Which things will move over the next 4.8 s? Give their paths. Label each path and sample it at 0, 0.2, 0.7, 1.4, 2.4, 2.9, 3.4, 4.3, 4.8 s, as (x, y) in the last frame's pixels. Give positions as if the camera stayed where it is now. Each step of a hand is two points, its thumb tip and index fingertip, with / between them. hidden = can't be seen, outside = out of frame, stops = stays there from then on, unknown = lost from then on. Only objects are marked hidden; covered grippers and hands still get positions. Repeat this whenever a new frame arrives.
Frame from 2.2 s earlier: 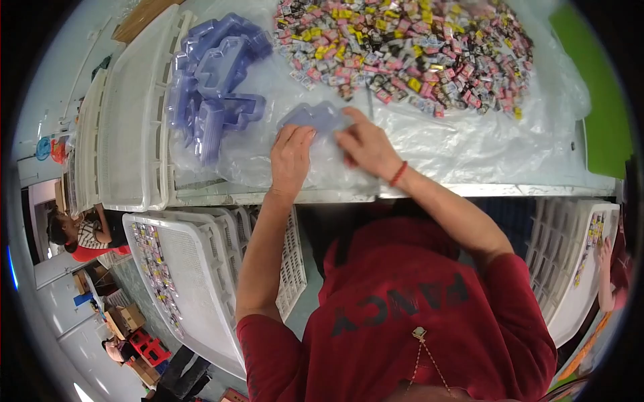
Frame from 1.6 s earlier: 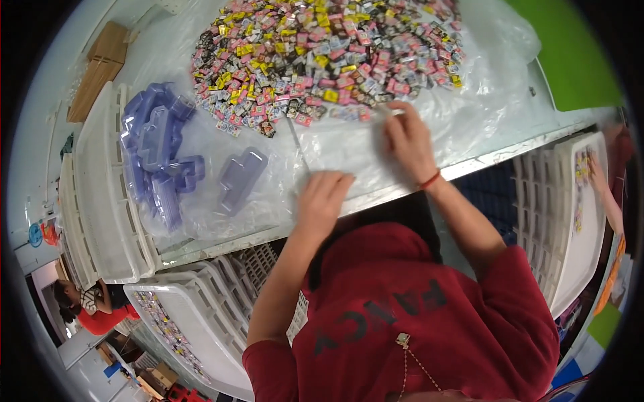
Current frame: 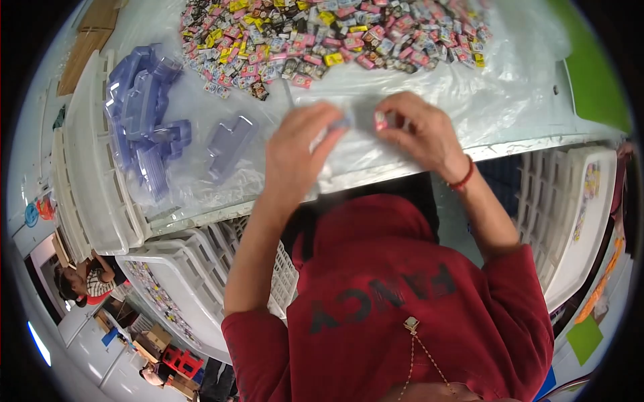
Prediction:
pale blue wrapped block: (339, 124) (339, 150) (336, 137) hidden hidden hidden hidden (332, 142) (332, 142)
pink wrapped block: (380, 121) (355, 146) hidden hidden hidden hidden hidden (343, 137) (343, 137)
dark patterned wrapped block: hidden hidden hidden hidden hidden hidden hidden (352, 73) (359, 140)
left hand: (342, 131)/(338, 116) (335, 158)/(333, 146) (331, 146)/(328, 133) (339, 168)/(330, 128) (379, 83)/(385, 73) (373, 79)/(385, 70) (379, 84)/(382, 72) (352, 86)/(350, 64) (353, 144)/(353, 131)
right hand: (383, 132)/(381, 111) (362, 150)/(357, 136) (360, 144)/(355, 132) (349, 167)/(342, 138) (414, 97)/(415, 82) (454, 51)/(457, 40) (462, 31)/(463, 24) (457, 12)/(460, 7) (389, 100)/(382, 88)

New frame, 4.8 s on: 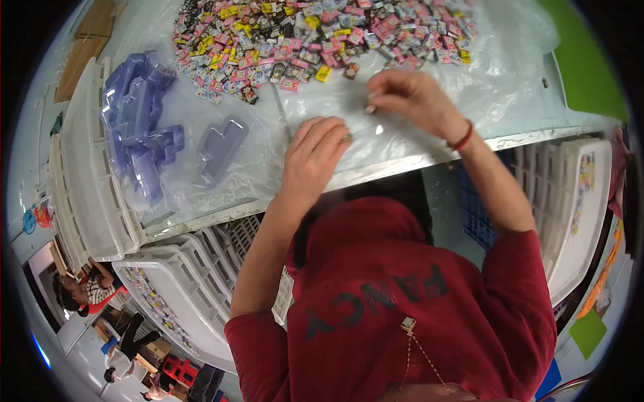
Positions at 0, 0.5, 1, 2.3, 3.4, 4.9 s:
clear plastic blister tray: (338, 133) (338, 133) (338, 134) (333, 134) (351, 131) (351, 131)
brown wrapped block: (370, 107) (350, 130) (357, 128) hidden (358, 132) (358, 132)
yellow wrapped block: hidden hidden hidden hidden (421, 92) (373, 126)
left hand: (342, 143)/(342, 129) (341, 147)/(339, 135) (336, 160)/(314, 116) (331, 160)/(311, 121) (356, 163)/(341, 107) (350, 135)/(345, 110)
right hand: (377, 98)/(369, 87) (353, 131)/(350, 124) (365, 137)/(362, 120) (345, 137)/(348, 120) (427, 91)/(421, 78) (380, 107)/(377, 83)

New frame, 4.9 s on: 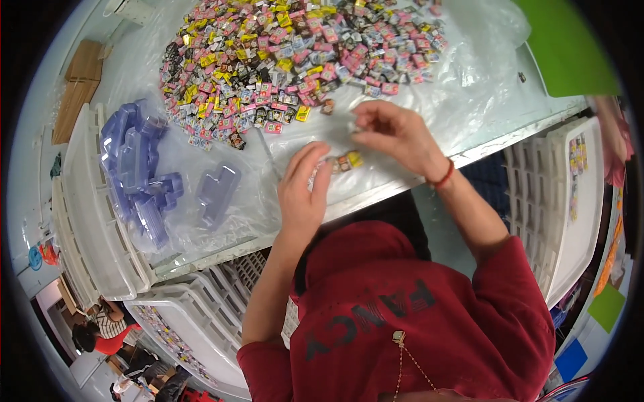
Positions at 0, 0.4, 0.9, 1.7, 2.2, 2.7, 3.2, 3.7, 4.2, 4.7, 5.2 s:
black wrapped block: (356, 125) (349, 153) (342, 161) (329, 160) (374, 124) (357, 157) stops
brown wrapped block: (328, 107) (328, 107) (328, 107) (328, 107) (328, 107) (328, 107) (328, 107) (328, 107) (327, 107) (323, 114) (319, 121)
left hand: (334, 169)/(326, 147) (331, 149)/(336, 137) (323, 164)/(330, 153) (314, 154)/(325, 145) (349, 170)/(344, 154) (348, 177)/(349, 161) (348, 175)/(351, 162) (350, 178)/(351, 158) (330, 115)/(324, 107) (332, 128)/(325, 113) (320, 128)/(318, 112)
right hand: (359, 138)/(354, 115) (351, 163)/(349, 142) (345, 177)/(343, 158) (333, 175)/(319, 147) (379, 135)/(375, 107) (367, 163)/(355, 145) (369, 156)/(362, 150) (367, 190)/(359, 154) (361, 98)/(356, 85) (352, 87)/(346, 76) (367, 108)/(354, 98)

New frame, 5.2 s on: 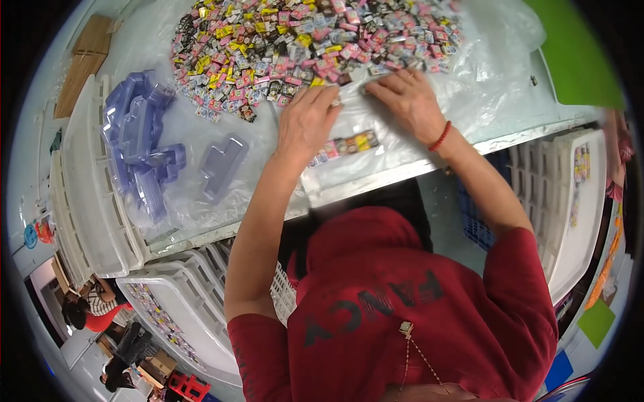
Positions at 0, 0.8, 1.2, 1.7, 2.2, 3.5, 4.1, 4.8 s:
brown wrapped block: (335, 102) (324, 131) (323, 130) (323, 128) hidden hidden hidden hidden
left hand: (335, 109)/(335, 93) (325, 142)/(320, 133) (323, 138)/(320, 129) (323, 140)/(321, 132) (320, 142)/(322, 135) (324, 147)/(323, 132) (317, 139)/(320, 129) unknown
right hand: (383, 94)/(372, 82) (341, 137)/(341, 121) (340, 133)/(340, 117) (341, 132)/(338, 121) (343, 141)/(338, 131) (348, 140)/(337, 128) (346, 147)/(338, 136) (343, 148)/(336, 137)

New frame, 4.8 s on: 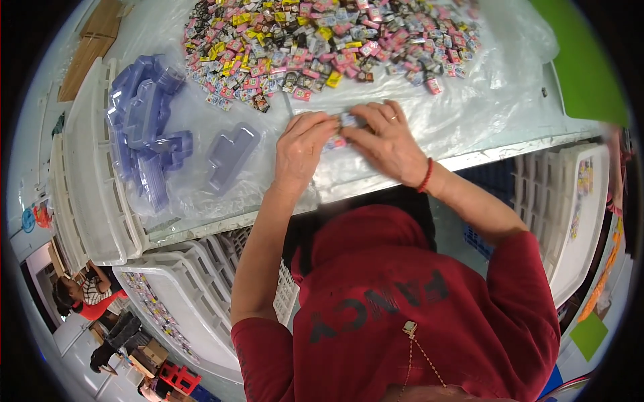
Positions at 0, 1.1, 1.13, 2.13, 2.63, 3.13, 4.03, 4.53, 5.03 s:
dark patterned wrapped block: hidden hidden hidden (348, 142) (351, 172) (337, 161) (313, 142) (305, 142) (374, 157)
brown wrapped block: hidden hidden hidden (358, 139) (365, 165) (355, 149) (337, 122) (338, 120) (341, 119)
gray-blue wrapped block: (348, 121) (351, 121) (350, 120) (351, 132) (351, 139) stops
right hand: (355, 144)/(348, 132) (358, 145)/(345, 139) (358, 145)/(345, 139) (352, 128)/(347, 120) (375, 135)/(369, 121) (376, 174)/(366, 162) (341, 133)/(337, 121) (353, 143)/(344, 112) (378, 159)/(369, 151)

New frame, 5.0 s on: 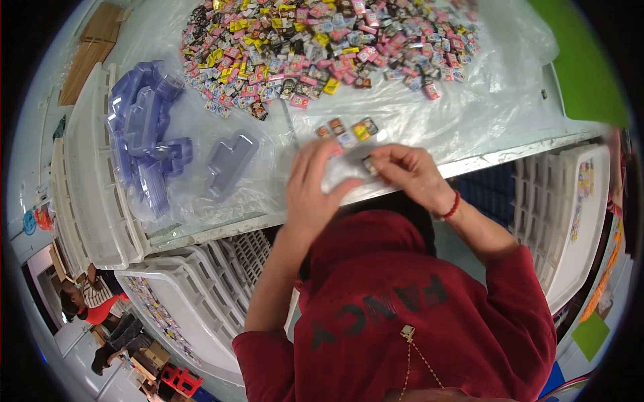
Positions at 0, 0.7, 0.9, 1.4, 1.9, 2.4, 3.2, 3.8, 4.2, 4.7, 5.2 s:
clear plastic blister tray: (344, 136) (345, 139) (345, 140) (340, 147) (342, 141) (346, 141) (349, 150) (349, 150) (345, 146) (349, 151) (347, 138)
dark patterned wrapped block: (370, 164) (367, 153) (369, 134) hidden hidden hidden hidden hidden hidden hidden hidden
brown wrapped block: (337, 127) (337, 127) (337, 127) (337, 127) (337, 127) (337, 127) (337, 127) (337, 127) (337, 127) (349, 138) (346, 122)
yellow wrapped block: (360, 131) (360, 131) (360, 131) (360, 131) (360, 131) (360, 131) (360, 131) (360, 131) (360, 131) (371, 158) (364, 150)
black wrapped block: (370, 127) (370, 127) (370, 127) (370, 127) (370, 127) (370, 127) (370, 127) (370, 127) (370, 127) (382, 156) (384, 146)
brown wrapped block: (323, 132) (323, 132) (323, 132) (323, 132) (323, 132) (323, 132) (323, 132) (323, 132) (323, 132) (338, 139) (331, 126)
gray-blue wrapped block: (346, 139) (346, 139) (346, 139) (346, 139) (346, 139) (346, 139) (346, 139) (346, 139) (346, 139) (348, 162) (329, 162)
yellow wrapped block: (331, 85) (331, 85) (331, 85) (331, 85) (331, 85) (331, 85) (355, 137) (350, 136) (353, 131) (361, 138) (360, 123)
left hand: (354, 177)/(339, 143) (344, 161)/(337, 129) (342, 161)/(338, 128) (345, 162)/(338, 127) (344, 162)/(339, 127) (349, 170)/(340, 126) (348, 175)/(339, 126) (347, 174)/(341, 131) (315, 160)/(296, 132) (307, 156)/(309, 156) (309, 143)/(308, 134)
right hand: (375, 166)/(366, 158) (376, 162)/(363, 138) (375, 148)/(368, 125) (355, 144)/(348, 130) (356, 149)/(351, 137) (347, 104)/(343, 92) (360, 142)/(355, 130) (363, 149)/(354, 136) (388, 140)/(385, 120) (383, 144)/(386, 137) (383, 128)/(381, 127)

